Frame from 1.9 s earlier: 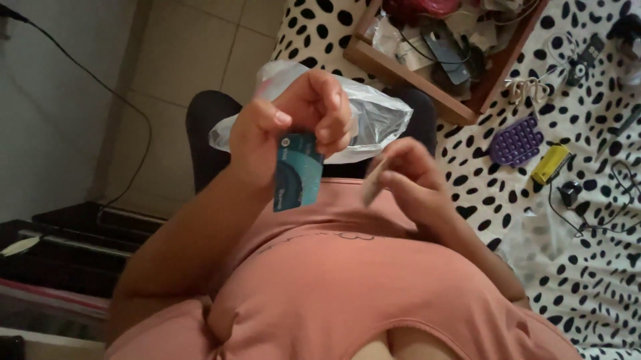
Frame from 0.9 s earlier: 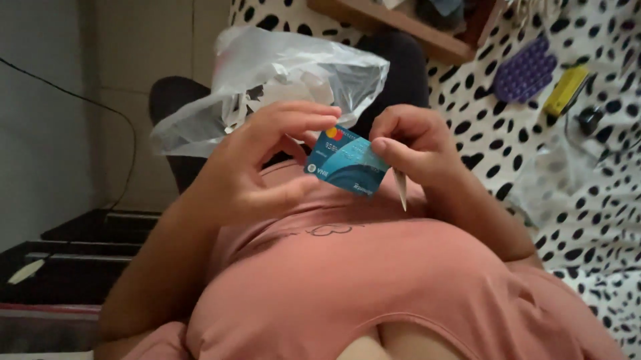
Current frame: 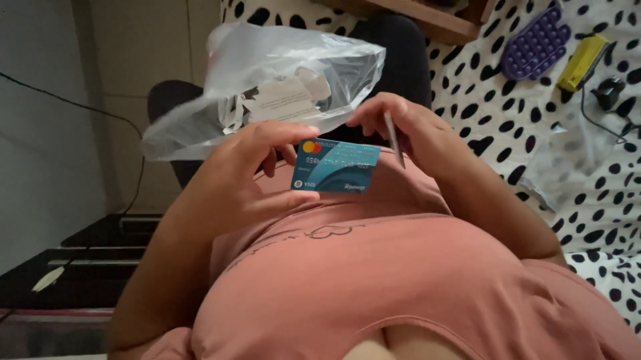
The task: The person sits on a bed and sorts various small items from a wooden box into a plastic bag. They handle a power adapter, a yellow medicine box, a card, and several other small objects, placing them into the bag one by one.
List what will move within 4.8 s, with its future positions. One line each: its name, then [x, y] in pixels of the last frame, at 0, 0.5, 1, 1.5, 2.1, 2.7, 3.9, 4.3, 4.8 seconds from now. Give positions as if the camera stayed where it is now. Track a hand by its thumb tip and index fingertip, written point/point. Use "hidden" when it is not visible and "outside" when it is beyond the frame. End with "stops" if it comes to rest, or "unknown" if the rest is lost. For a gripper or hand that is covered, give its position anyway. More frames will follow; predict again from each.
small white photo card: [395, 140] [389, 144] [512, 105] hidden hidden [513, 108] stops
clear plastic bag: [268, 85] [268, 85] [268, 85] [268, 85] [268, 85] [276, 99] [280, 94] [278, 89] [280, 95]
black phone back cover: outside outside outside outside [404, 52] [251, 56] stops
round dark ribbed plastic wheel: outside outside outside outside outside outside [378, 50] [232, 87] [232, 87]
left hand: [316, 200]/[317, 136] [341, 181]/[355, 117] [237, 111]/[234, 43] [221, 106]/[223, 48] [231, 151]/[240, 117] [186, 102]/[215, 47] [201, 87]/[215, 24] [201, 93]/[224, 34] [197, 113]/[223, 63]
right hand: [398, 106]/[352, 124] [407, 121]/[403, 128] [532, 81]/[538, 80] outside [477, 45]/[477, 39] outside [418, 9]/outside outside outside

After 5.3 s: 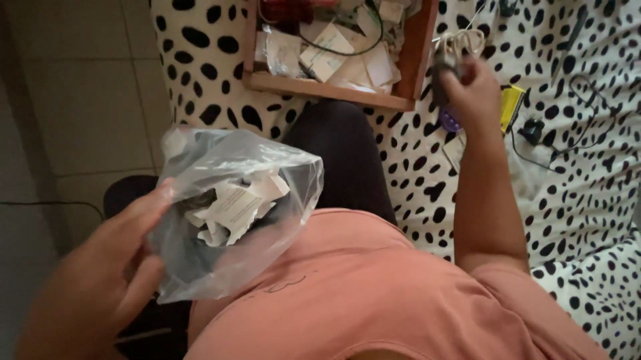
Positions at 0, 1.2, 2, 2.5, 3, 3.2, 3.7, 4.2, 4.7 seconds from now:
clear plastic bag: [232, 208] [226, 204] [169, 270] stops
gray oblong object: [444, 78] hidden hidden hidden [400, 180] stops
white Metronidazol medicine box: [327, 52] [374, 44] [254, 281] [223, 274] [219, 291] [225, 302] [233, 304] [230, 296] [228, 293]
orange pill blister pack: hidden hidden hidden hidden [259, 281] [248, 298] [244, 312] [263, 290] hidden
left hand: [154, 252]/[172, 193] [145, 239]/[152, 181] [215, 322]/[178, 240] [196, 332]/[142, 258] [216, 339]/[157, 239] [231, 332]/[180, 240] [240, 306]/[192, 253] [229, 303]/[182, 259] [212, 320]/[194, 258]
right hand: [446, 76]/[456, 68] [398, 58]/[376, 33] [315, 258]/[239, 249] [282, 252]/[273, 222] [289, 285]/[269, 233] [285, 306]/[266, 261] [282, 315]/[262, 286] [293, 286]/[273, 310] [277, 286]/[275, 281]

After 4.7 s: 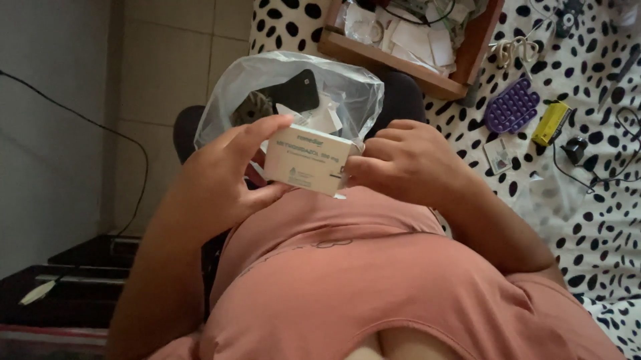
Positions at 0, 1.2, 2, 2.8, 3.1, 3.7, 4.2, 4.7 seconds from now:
clear plastic bag: [288, 103] [288, 103] [288, 103] [288, 103] [288, 103] [288, 103] [300, 121] [290, 113]
white Metronidazol medicine box: [309, 160] [287, 166] [290, 166] [302, 160] [307, 155] [341, 125] [321, 119] [317, 171]
left hand: [285, 187]/[289, 121] [262, 201]/[266, 125] [267, 204]/[270, 125] [286, 197]/[283, 123] [297, 188]/[287, 121] [245, 135]/[233, 123] [241, 146]/[256, 102] [298, 219]/[304, 127]
right hand: [345, 173]/[346, 165] [382, 177]/[376, 177] [388, 178]/[378, 179] [363, 170]/[354, 167] [357, 161]/[345, 163] [376, 138]/[379, 132] [343, 130]/[357, 116] [365, 170]/[365, 176]

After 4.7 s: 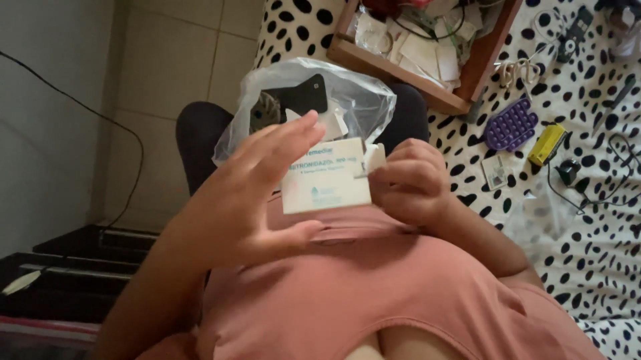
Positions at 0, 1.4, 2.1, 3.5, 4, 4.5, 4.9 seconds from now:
white Metronidazol medicine box: [327, 176] [333, 202] [332, 210] [340, 215] [339, 215] [336, 214] [364, 176]
left hand: [308, 225]/[322, 132] [333, 244]/[337, 160] [331, 245]/[339, 178] [347, 238]/[362, 191] [349, 237]/[363, 190] [348, 233]/[366, 190] [336, 211]/[333, 161]
right hand: [374, 178]/[374, 184] [375, 212]/[371, 210] [369, 219]/[364, 213] [372, 209]/[371, 201] [370, 210]/[371, 202] [373, 211]/[369, 200] [380, 179]/[385, 159]

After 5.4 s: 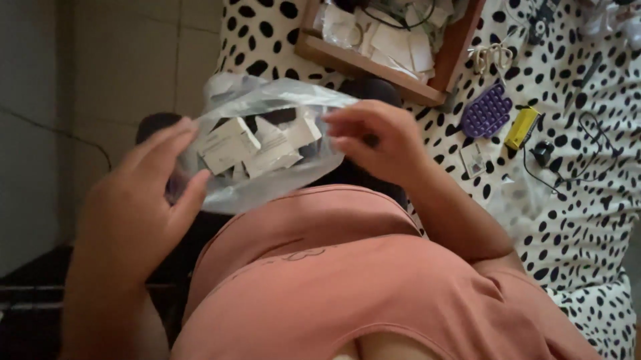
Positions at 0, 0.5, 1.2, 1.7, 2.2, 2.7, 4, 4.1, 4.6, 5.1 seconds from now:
clear plastic bag: [265, 142] [287, 119] stops
coiled white cable: hidden hidden outside [398, 23] [392, 27] stops
white Clindamicina Ketoconazol medicine box: hidden hidden outside outside [431, 8] [437, 38] [300, 188] [303, 184] [263, 167] [261, 167]
left hand: [201, 177]/[193, 127] [181, 147]/[186, 137] [173, 91]/[174, 80] [169, 134]/[170, 117] [176, 136]/[173, 123] [281, 159]/[262, 92] [306, 190]/[306, 165] [295, 183]/[308, 166] [261, 176]/[252, 145] [260, 176]/[250, 143]
right hand: [333, 141]/[327, 116] [406, 4]/[404, 3] [401, 1]/[405, 10] [412, 60]/[412, 53] [413, 35]/outside [464, 24]/outside [346, 194]/[342, 193] [340, 190]/[342, 195] [396, 152]/[395, 152] [398, 154]/[401, 151]

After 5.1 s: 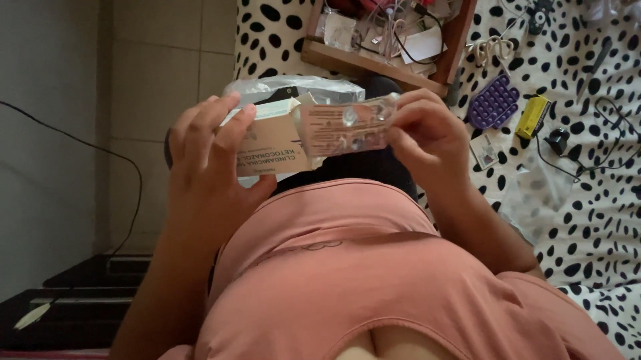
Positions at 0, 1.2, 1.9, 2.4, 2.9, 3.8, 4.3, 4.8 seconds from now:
clear plastic bag: [288, 94] [288, 94] [288, 94] [288, 94] [288, 94] [289, 105] [222, 92] hidden
white Clindamicina Ketoconazol medicine box: [262, 142] [280, 145] [302, 168] [347, 192] [370, 194] [399, 169] [449, 221] [422, 196]
silver foil blister pack: [349, 127] [382, 168] [380, 134] hidden hidden hidden hidden hidden
left hand: [264, 155]/[250, 118] [274, 157]/[252, 124] [310, 207]/[283, 144] [344, 227]/[331, 176] [354, 214]/[354, 166] [248, 100]/[242, 89] [146, 80]/[122, 22] unknown
right hand: [387, 129]/[389, 124] [390, 166]/[407, 154] [397, 142]/[395, 131] [388, 175]/[395, 171] [412, 191]/[416, 190] [423, 179]/[451, 160] [496, 247]/[521, 241] [458, 215]/[481, 206]

